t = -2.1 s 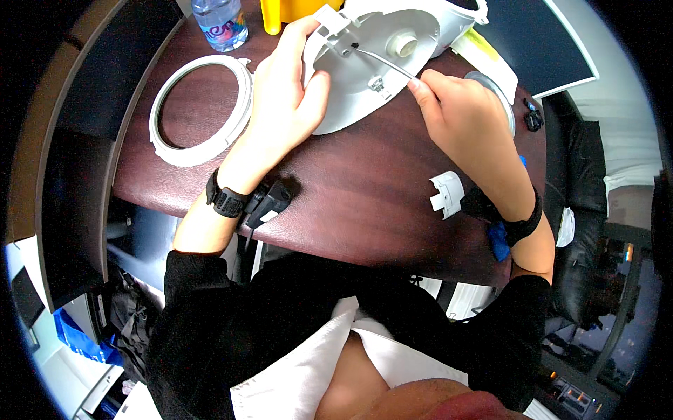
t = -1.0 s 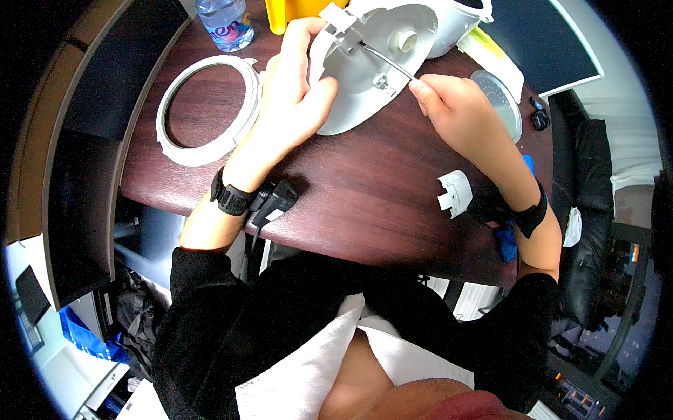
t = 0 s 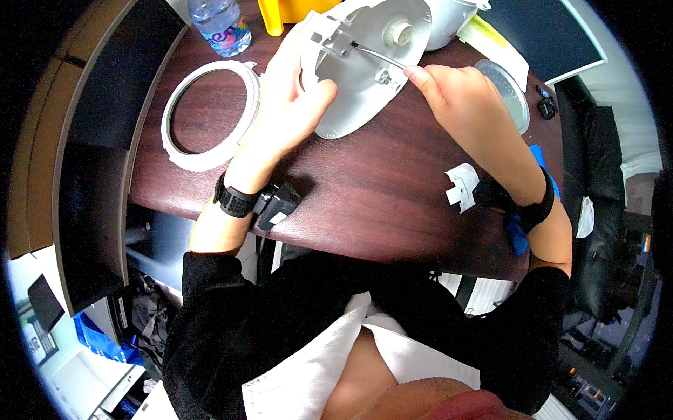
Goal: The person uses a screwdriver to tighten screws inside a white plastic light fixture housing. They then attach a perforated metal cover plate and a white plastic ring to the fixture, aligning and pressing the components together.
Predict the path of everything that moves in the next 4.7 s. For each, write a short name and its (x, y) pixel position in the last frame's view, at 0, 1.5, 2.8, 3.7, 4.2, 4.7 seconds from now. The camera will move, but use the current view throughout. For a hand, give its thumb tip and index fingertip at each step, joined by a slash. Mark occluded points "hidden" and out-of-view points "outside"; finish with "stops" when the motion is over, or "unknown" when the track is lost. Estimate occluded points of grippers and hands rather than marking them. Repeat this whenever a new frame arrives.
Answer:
white plastic housing: (370, 63) (360, 58) (352, 80) (351, 80) (350, 84) (357, 84)
screwdriver with grey handle: (406, 68) (404, 63) (449, 103) (451, 124) (447, 109) (444, 60)
left hand: (327, 88)/(335, 31) (322, 92)/(329, 37) (294, 62)/(299, 50) (279, 62)/(295, 43) (275, 62)/(291, 40) (284, 63)/(301, 37)
right hand: (414, 80)/(421, 79) (408, 74)/(432, 87) (455, 109)/(450, 107) (464, 136)/(469, 124) (459, 124)/(466, 111) (432, 70)/(442, 57)

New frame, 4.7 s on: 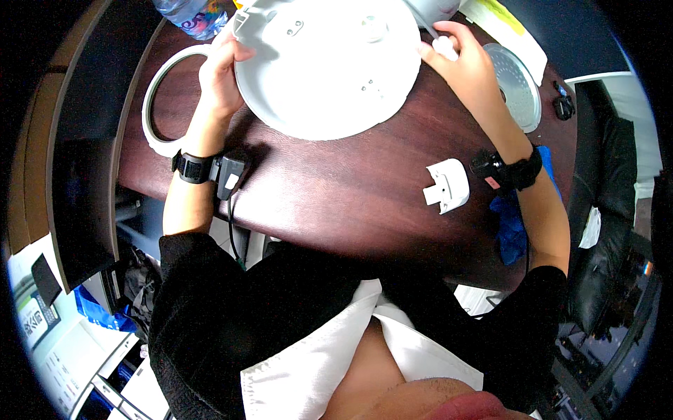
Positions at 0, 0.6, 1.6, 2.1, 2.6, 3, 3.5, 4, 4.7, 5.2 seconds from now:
white plastic housing: (327, 65) (336, 32) (335, 35) (334, 34) (333, 33) (333, 37) (331, 39) (334, 40) (332, 43) (325, 50)
screwdriver with grey handle: (437, 38) (451, 46) (406, 111) (395, 98) (386, 107) (385, 112) (383, 113) (366, 90) (371, 88) (365, 94)
left hand: (243, 48)/(264, 18) (264, 51)/(265, 3) (283, 38)/(315, 30) (286, 40)/(316, 21) (287, 50)/(315, 25) (288, 53)/(314, 22) (286, 52)/(311, 3) (288, 58)/(304, 20) (282, 59)/(297, 40) (285, 65)/(299, 51)
right hand: (422, 49)/(436, 35) (425, 56)/(423, 63) (411, 129)/(423, 111) (400, 116)/(396, 90) (390, 124)/(384, 97) (389, 132)/(385, 105) (386, 133)/(385, 106) (365, 98)/(389, 104) (338, 81)/(363, 90) (328, 79)/(353, 94)

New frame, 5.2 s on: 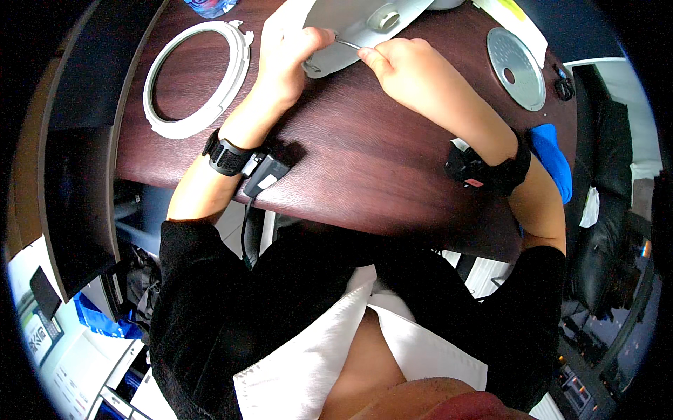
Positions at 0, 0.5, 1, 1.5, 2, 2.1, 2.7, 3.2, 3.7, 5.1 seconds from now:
white plastic housing: (361, 21) (354, 16) (342, 17) (351, 13) (351, 16) (352, 16) (351, 18) (355, 19) (352, 19) (357, 15)
screwdriver with grey handle: (394, 67) (402, 56) (410, 59) (398, 85) (413, 61) (412, 62) (416, 60) (416, 63) (413, 65) (406, 62)
left hand: (321, 32)/(331, 22) (303, 18)/(311, 2) (297, 25)/(303, 10) (313, 31)/(317, 20) (310, 17)/outside (314, 17)/outside (309, 18)/outside (314, 18)/(320, 0) (309, 34)/(314, 17) (322, 27)/(327, 14)
right hand: (359, 51)/(380, 68) (362, 50)/(385, 60) (357, 47)/(384, 51) (351, 55)/(371, 81) (369, 52)/(389, 57) (368, 51)/(389, 55) (367, 48)/(391, 51) (368, 52)/(391, 54) (370, 52)/(385, 60) (365, 54)/(386, 58)

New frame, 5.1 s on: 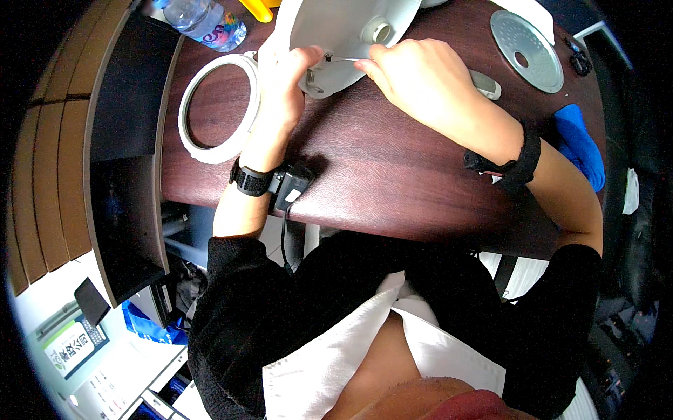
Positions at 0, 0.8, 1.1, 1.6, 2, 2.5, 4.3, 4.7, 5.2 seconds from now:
screwdriver with grey handle: (406, 67) (401, 93) (405, 79) (407, 70) (405, 91) (396, 93) (406, 71) (408, 67) (408, 65)
left hand: (314, 53)/(319, 38) (284, 61)/(292, 57) (313, 60)/(319, 52) (285, 58)/(291, 49) (312, 64)/(317, 64) (281, 55)/(285, 47) (298, 51)/(300, 37) unknown
right hand: (365, 68)/(388, 67) (352, 69)/(383, 95) (365, 68)/(392, 82) (364, 67)/(387, 73) (353, 67)/(388, 90) (351, 66)/(377, 93) (367, 66)/(385, 68) (368, 64)/(378, 59) (369, 60)/(377, 57)

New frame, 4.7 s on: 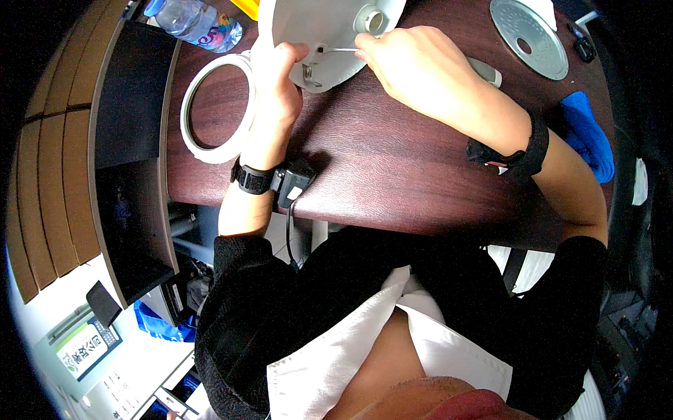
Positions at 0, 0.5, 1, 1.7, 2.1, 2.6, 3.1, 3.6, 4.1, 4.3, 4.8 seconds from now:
screwdriver with grey handle: (405, 57) (405, 55) (397, 67) (397, 64) (395, 89) (405, 63) (404, 57) (399, 80) (407, 60) (404, 58) (396, 68)
right hand: (363, 56)/(373, 50) (363, 52)/(372, 48) (350, 61)/(364, 71) (362, 61)/(377, 67) (348, 66)/(366, 91) (372, 61)/(389, 64) (366, 57)/(379, 55) (350, 64)/(373, 89) (369, 58)/(389, 62) (363, 59)/(381, 61) (352, 58)/(373, 70)

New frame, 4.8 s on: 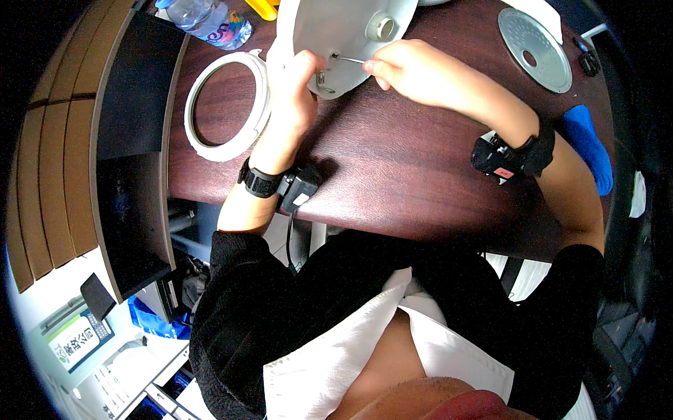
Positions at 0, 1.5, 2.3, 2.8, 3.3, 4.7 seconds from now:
white plastic housing: (345, 34) (342, 34) (349, 37) (356, 38) stops
screwdriver with grey handle: (405, 76) (403, 71) (421, 78) (452, 102) (453, 85) (416, 69)
left hand: (322, 61)/(319, 51) (315, 57)/(316, 48) (297, 46)/(302, 30) (305, 39)/(314, 22) (306, 42)/(316, 27) (310, 41)/(326, 36)
right hand: (363, 63)/(382, 77) (363, 67)/(382, 73) (390, 76)/(407, 81) (435, 90)/(435, 86) (457, 107)/(461, 89) (419, 74)/(441, 74)

